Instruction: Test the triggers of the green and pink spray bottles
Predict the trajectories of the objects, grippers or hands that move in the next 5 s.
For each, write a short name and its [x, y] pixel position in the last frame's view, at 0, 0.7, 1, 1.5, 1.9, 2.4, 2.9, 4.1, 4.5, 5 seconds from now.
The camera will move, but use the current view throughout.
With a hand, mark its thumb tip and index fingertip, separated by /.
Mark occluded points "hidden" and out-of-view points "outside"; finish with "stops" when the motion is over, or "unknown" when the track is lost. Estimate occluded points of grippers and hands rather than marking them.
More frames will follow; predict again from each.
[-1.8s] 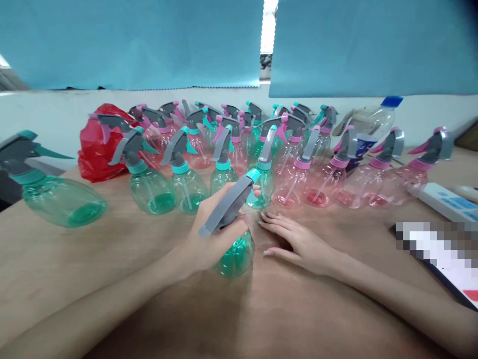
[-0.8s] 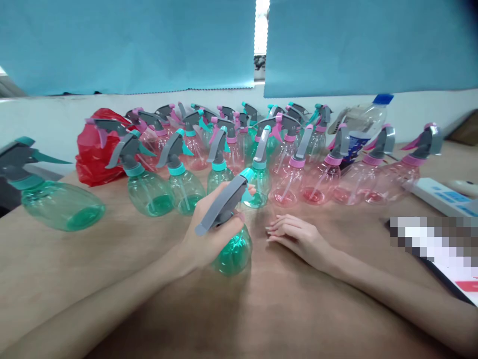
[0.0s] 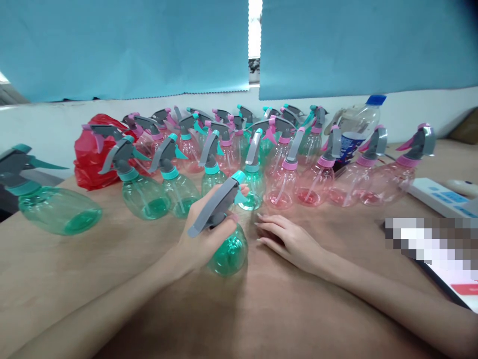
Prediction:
left hand: [237, 216]/[246, 193] [238, 217]/[247, 191] [236, 216]/[242, 201] [236, 218]/[239, 208] [237, 220]/[248, 197] [241, 217]/[251, 195] [256, 221]/[263, 197] unknown
right hand: [262, 240]/[256, 230] [265, 244]/[253, 241] [265, 243]/[253, 238] [265, 241]/[254, 228] [264, 241]/[256, 224] [261, 244]/[259, 226] [261, 243]/[259, 229] [261, 241]/[256, 226] stops

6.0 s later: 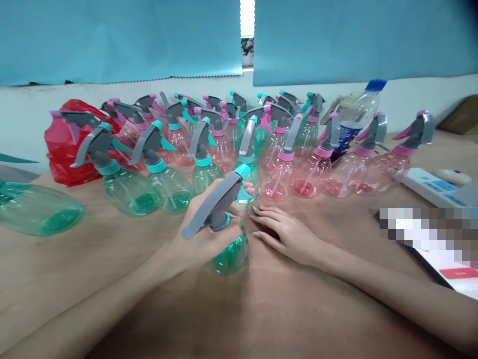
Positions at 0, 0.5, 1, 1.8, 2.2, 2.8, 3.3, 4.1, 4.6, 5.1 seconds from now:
green spray bottle with grey trigger head: [225, 234] [224, 236] [225, 233] [223, 232] [148, 247] [33, 270] [62, 224] [79, 206] [74, 197] [74, 197]
green spray bottle with grey trigger head: [125, 183] [125, 183] [125, 183] [125, 183] [125, 183] [125, 183] [125, 183] [124, 201] [108, 228] [130, 299]
left hand: [238, 223]/[247, 196] [237, 220]/[243, 207] [237, 220]/[247, 194] [237, 214]/[240, 180] unknown
right hand: [257, 235]/[250, 221] [257, 235]/[250, 221] [257, 234]/[251, 221] [258, 234]/[250, 223] [234, 235]/[235, 231] [110, 218]/[122, 198] [95, 207]/[118, 174] [83, 199]/[117, 194] [56, 234]/[104, 218] [81, 330]/[131, 277]

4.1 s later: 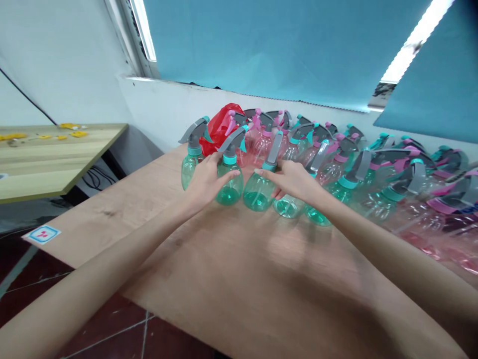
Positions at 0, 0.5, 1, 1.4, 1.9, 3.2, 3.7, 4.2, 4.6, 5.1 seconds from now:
green spray bottle with grey trigger head: [261, 182] [260, 201] [311, 269] [360, 262] [408, 256] [402, 253] [397, 252] [399, 252] [400, 250] [397, 247]
left hand: [238, 171]/[227, 154] [235, 193]/[227, 177] [364, 253]/[353, 221] [396, 241]/[416, 223] [458, 246]/[468, 230] [452, 242]/[456, 222] [435, 242]/[468, 220] [447, 245]/[453, 222] [449, 245]/[467, 223] [446, 240]/[456, 223]
right hand: [253, 172]/[264, 176] [255, 193]/[265, 192] [316, 278]/[311, 251] [387, 287]/[368, 259] [388, 274]/[374, 246] [388, 266]/[370, 241] stops

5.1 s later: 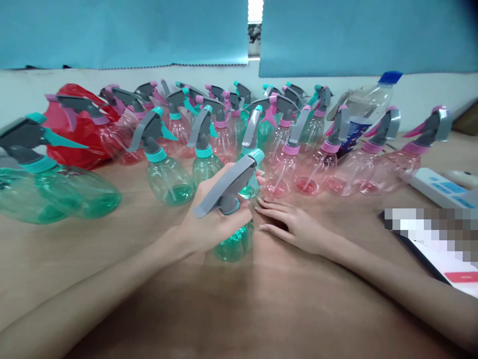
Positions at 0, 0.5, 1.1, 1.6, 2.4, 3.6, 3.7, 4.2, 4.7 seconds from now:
left hand: [249, 204]/[261, 183] [244, 206]/[253, 189] [247, 203]/[259, 172] [250, 199]/[260, 172] [247, 205]/[262, 173] [240, 204]/[250, 190] [244, 203]/[254, 184] [242, 204]/[258, 175] [243, 203]/[256, 175]

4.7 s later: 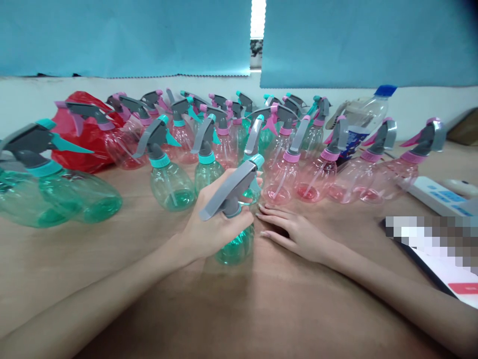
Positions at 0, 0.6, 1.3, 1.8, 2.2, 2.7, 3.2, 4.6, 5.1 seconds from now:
green spray bottle with grey trigger head: [234, 224] [233, 225] [233, 225] [233, 224] [233, 224] [233, 223] [231, 223] [230, 226] [143, 244]
left hand: [245, 209]/[259, 182] [246, 208]/[256, 193] [245, 207]/[252, 199] [246, 210]/[258, 192] [246, 209]/[261, 184] [245, 210]/[265, 184] [246, 208]/[252, 196] [250, 211]/[254, 179] [144, 217]/[150, 206]
right hand: [264, 235]/[253, 217] [265, 235]/[254, 217] [264, 236]/[253, 218] [264, 235]/[253, 218] [264, 235]/[255, 217] [264, 235]/[255, 217] [264, 235]/[254, 218] [263, 235]/[252, 220] [225, 222]/[219, 211]

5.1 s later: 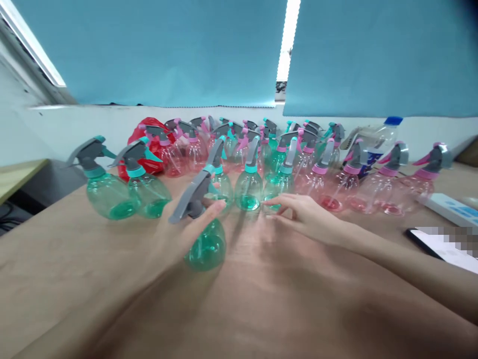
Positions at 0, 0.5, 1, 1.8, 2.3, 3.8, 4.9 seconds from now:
green spray bottle with grey trigger head: [203, 230] [178, 201] [182, 189] stops
green spray bottle with grey trigger head: [220, 183] [220, 183] [215, 185] [215, 212] [261, 258] [286, 221] [282, 222]
left hand: [220, 202]/[218, 197] [189, 174]/[185, 172] [195, 165]/[190, 166] [181, 203]/[170, 177] [278, 238]/[275, 210] [296, 209]/[306, 190] [295, 206]/[303, 182]
right hand: [270, 216]/[262, 208] [212, 192]/[217, 171] [206, 192]/[217, 178] [210, 224]/[211, 198] [253, 287]/[258, 249] [301, 237]/[289, 225] [302, 237]/[291, 223]

